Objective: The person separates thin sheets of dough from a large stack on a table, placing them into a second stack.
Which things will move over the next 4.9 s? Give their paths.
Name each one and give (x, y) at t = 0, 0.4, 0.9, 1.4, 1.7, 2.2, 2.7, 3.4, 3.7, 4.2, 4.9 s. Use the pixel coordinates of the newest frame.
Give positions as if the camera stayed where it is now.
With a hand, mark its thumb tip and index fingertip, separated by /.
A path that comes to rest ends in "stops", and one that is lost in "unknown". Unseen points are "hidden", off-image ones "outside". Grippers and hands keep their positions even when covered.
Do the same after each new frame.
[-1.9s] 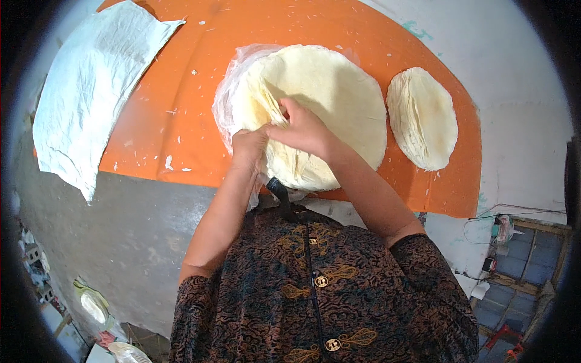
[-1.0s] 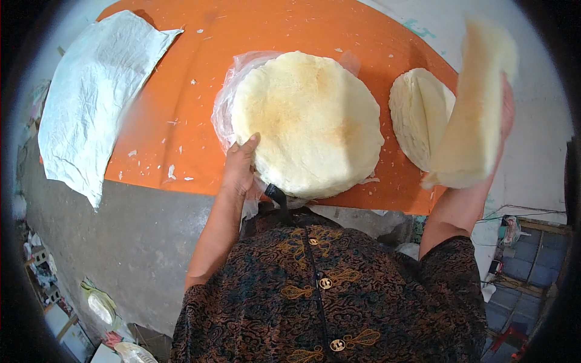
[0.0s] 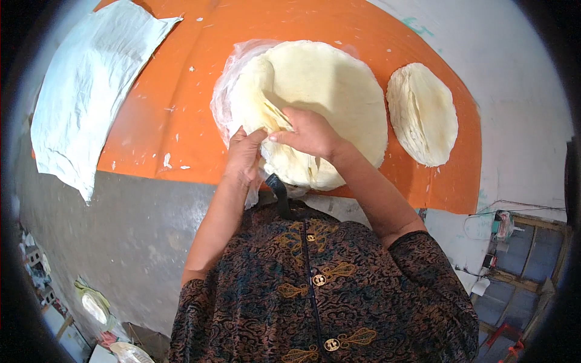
bunch of thin round dough sheets: (325, 111) (326, 111) (387, 99) (384, 97) (330, 112) (334, 113) (334, 115) (335, 115) (334, 115) (340, 110) (334, 109)
left hand: (266, 129)/(264, 117) (267, 126)/(265, 121) (256, 123)/(255, 128) (247, 125)/(250, 127) (258, 121)/(261, 121) (261, 127)/(262, 127) (289, 137)/(284, 118) (271, 135)/(272, 126) (282, 127)/(278, 122) (257, 124)/(256, 125) (244, 115)/(255, 114)
right hand: (276, 133)/(282, 121) (273, 134)/(282, 126) (432, 103)/(421, 95) (347, 88)/(342, 81) (278, 116)/(276, 102) (283, 111)/(279, 102) (284, 112)/(280, 105) (281, 113)/(278, 107) (276, 112)/(277, 109) (350, 101)/(337, 99) (287, 107)/(286, 98)

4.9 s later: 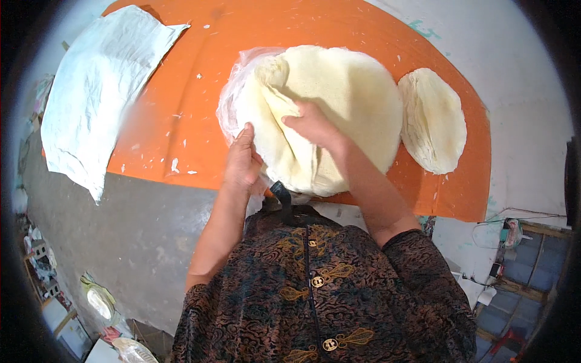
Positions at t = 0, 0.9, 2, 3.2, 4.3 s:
bunch of thin round dough sheets: (338, 116) (333, 118) (465, 88) (359, 106) (441, 102)
left hand: (249, 123)/(260, 121) (285, 121)/(280, 114) (254, 127)/(258, 123) (260, 126)/(259, 130) (260, 129)/(260, 127)
right hand: (290, 115)/(290, 105) (286, 119)/(281, 113) (462, 69)/(447, 63) (391, 93)/(382, 90) (489, 96)/(469, 79)

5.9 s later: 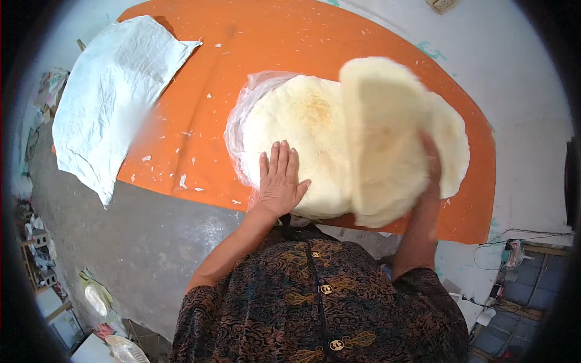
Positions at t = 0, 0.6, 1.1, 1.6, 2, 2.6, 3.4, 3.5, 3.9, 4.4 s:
bunch of thin round dough sheets: (386, 141) (354, 113) (337, 152) (326, 150) (331, 150) (315, 149) (312, 149) (316, 151) (312, 149) (310, 147)
left hand: (306, 180)/(291, 150) (263, 151)/(285, 146) (285, 174)/(286, 172) (263, 162)/(267, 157) (271, 149)/(270, 143) (246, 164)/(254, 161) (245, 151)/(245, 146) (244, 151)/(244, 146) (240, 157)/(244, 152) (234, 128)/(239, 125)
right hand: (402, 133)/(391, 128) (351, 183)/(342, 168) (320, 225)/(324, 204) (356, 180)/(381, 172) (364, 193)/(388, 186) (355, 184)/(348, 175) (349, 182)/(343, 172) (351, 187)/(344, 177) (377, 163)/(365, 157) (361, 172)/(354, 163)

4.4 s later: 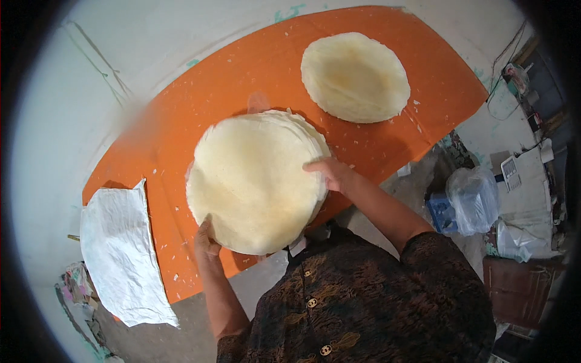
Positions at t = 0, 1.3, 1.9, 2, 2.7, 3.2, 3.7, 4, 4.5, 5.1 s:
bunch of thin round dough sheets: (256, 183) (253, 183) (255, 182) (256, 181) (259, 181) (260, 180) (255, 171) (260, 183) (260, 176) (357, 50)
left hand: (203, 217)/(207, 211) (200, 214)/(209, 207) (210, 211)/(215, 204) (211, 212)/(218, 204) (222, 218)/(222, 215) (216, 216)/(221, 209) (208, 174)/(210, 167) (220, 220)/(218, 211) (213, 207)/(214, 200) (296, 44)/(296, 48)
right hand: (302, 166)/(297, 162) (292, 164)/(290, 156) (301, 157)/(303, 149) (300, 157)/(302, 150) (301, 153)/(310, 139) (308, 148)/(312, 142) (336, 188)/(330, 206) (319, 159)/(308, 160) (303, 137)/(301, 137) (409, 48)/(403, 49)

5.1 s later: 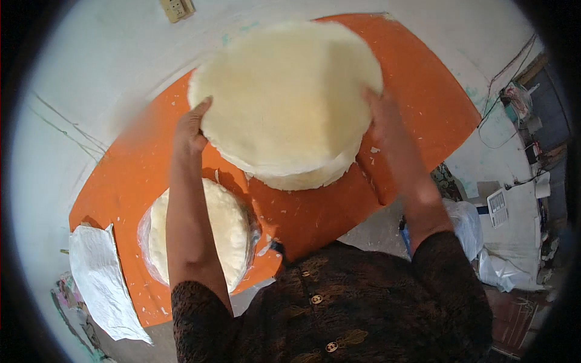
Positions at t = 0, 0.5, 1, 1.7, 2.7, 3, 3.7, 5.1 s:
bunch of thin round dough sheets: (286, 98) (292, 121) (296, 120) (289, 122) stops
left hand: (207, 103)/(214, 102) (230, 127)/(232, 128) (230, 123)/(227, 129) (228, 137)/(227, 142) (290, 170)/(269, 149) (195, 250)/(201, 245) (198, 304)/(200, 300) (190, 281)/(198, 287)
right hand: (358, 89)/(354, 88) (346, 132)/(343, 130) (361, 91)/(367, 82) (314, 67)/(318, 61) (299, 82)/(301, 64) (284, 113)/(284, 101) (224, 293)/(197, 280) (221, 246)/(207, 227)

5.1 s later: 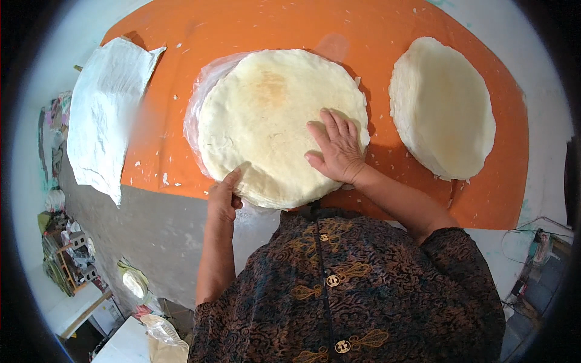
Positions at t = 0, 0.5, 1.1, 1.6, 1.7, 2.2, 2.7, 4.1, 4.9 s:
thin round dough sheet: (283, 125) (237, 130) (281, 125) (283, 122) (283, 122) (287, 118) (410, 68) (272, 124) (305, 116)
left hand: (237, 168)/(239, 179) (273, 156)/(255, 167) (233, 173)/(240, 169) (232, 153)/(233, 147) (231, 154)/(233, 148) (225, 152)/(229, 146) (228, 158)/(232, 153) (227, 161)/(229, 160) (229, 152)/(233, 150)
right hand: (310, 155)/(312, 124) (309, 154)/(311, 124) (259, 181)/(262, 163) (257, 174)/(260, 162) (258, 177)/(259, 164) (250, 143)/(254, 143) (410, 36)/(391, 28) (234, 173)/(236, 159) (271, 129)/(271, 126)

